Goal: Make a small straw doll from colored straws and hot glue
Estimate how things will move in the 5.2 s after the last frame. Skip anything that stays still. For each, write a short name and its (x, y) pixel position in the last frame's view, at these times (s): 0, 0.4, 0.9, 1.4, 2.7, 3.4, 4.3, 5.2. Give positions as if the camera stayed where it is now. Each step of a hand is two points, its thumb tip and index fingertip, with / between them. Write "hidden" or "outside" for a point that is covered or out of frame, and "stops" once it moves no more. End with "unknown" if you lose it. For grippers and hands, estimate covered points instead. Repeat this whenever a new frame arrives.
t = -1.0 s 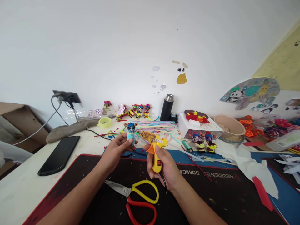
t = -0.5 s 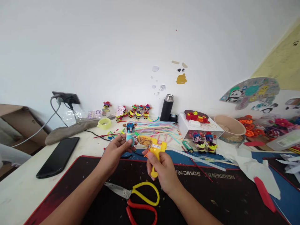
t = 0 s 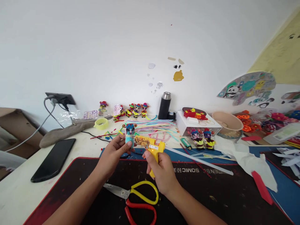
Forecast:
small light-blue straw doll: (130, 134) (130, 134) (131, 134) (131, 134) (130, 134) (129, 134) (126, 132) (118, 127)
yellow hot glue gun: (152, 148) (152, 148) (152, 148) (152, 148) (153, 147) (152, 147) (149, 149) (174, 159)
left hand: (134, 141)/(131, 140) (134, 141)/(130, 141) (135, 141)/(130, 142) (135, 142)/(130, 142) (134, 141)/(130, 140) (133, 142)/(127, 139) (131, 138)/(124, 137) (123, 134)/(119, 133)
right hand: (146, 150)/(145, 164) (146, 149)/(148, 168) (146, 149)/(149, 167) (145, 149)/(150, 168) (146, 149)/(150, 166) (146, 148)/(147, 163) (144, 152)/(143, 162) (174, 153)/(166, 163)

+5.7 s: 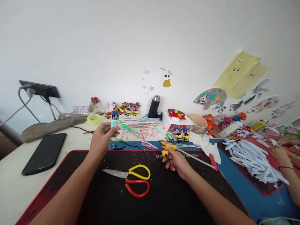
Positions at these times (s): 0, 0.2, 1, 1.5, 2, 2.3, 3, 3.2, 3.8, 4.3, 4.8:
small light-blue straw doll: (115, 121) (111, 119) (101, 115) (103, 114) (107, 118) (120, 124) (127, 129) (128, 130) (130, 133) (129, 132) (126, 130)
left hand: (119, 125)/(113, 125) (116, 123)/(111, 124) (106, 119)/(102, 121) (107, 119)/(104, 121) (111, 121)/(107, 124) (123, 128)/(119, 130) (127, 133)/(124, 135) (128, 134)/(124, 136) (131, 137)/(127, 137) (129, 135)/(127, 136) (126, 133)/(125, 134)
right hand: (166, 145)/(163, 154) (166, 151)/(168, 161) (105, 156)/(107, 154) (104, 154)/(105, 152) (112, 153)/(112, 152) (127, 148)/(126, 148) (132, 147)/(132, 147) (132, 147)/(132, 148) (132, 144)/(132, 145) (134, 139)/(134, 142) (135, 149)/(134, 149)

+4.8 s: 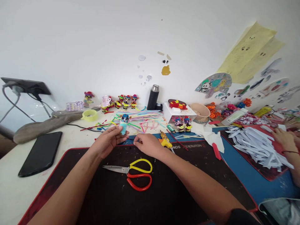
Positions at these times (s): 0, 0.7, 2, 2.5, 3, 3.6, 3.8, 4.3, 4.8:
small light-blue straw doll: (124, 124) (123, 123) (129, 127) (130, 129) (131, 130) (130, 129) (130, 129) (124, 126) (127, 128)
left hand: (124, 128)/(123, 129) (124, 127)/(122, 129) (131, 132)/(127, 132) (131, 133)/(128, 134) (132, 134)/(130, 135) (131, 133)/(128, 134) (130, 132)/(127, 132) (130, 132)/(128, 129) (134, 137)/(128, 134)
right hand: (135, 143)/(135, 144) (132, 147)/(131, 148) (132, 137)/(136, 139) (134, 136)/(137, 138) (134, 136)/(137, 139) (135, 139)/(136, 141) (134, 139)/(136, 141) (130, 133)/(131, 135) (129, 133)/(131, 136)

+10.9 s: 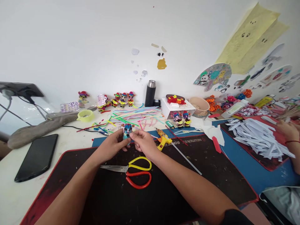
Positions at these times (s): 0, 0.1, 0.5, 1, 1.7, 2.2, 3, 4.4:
left hand: (135, 139)/(132, 137) (134, 139)/(131, 138) (134, 138)/(129, 139) (135, 139)/(130, 139) (132, 135)/(133, 135) stops

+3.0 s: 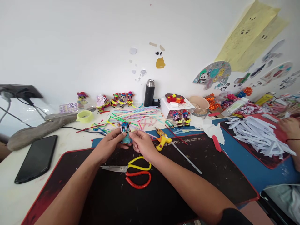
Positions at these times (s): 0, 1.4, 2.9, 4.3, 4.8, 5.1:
left hand: (130, 133)/(131, 134) (131, 134)/(131, 136) (129, 133)/(123, 137) (132, 138)/(128, 139) stops

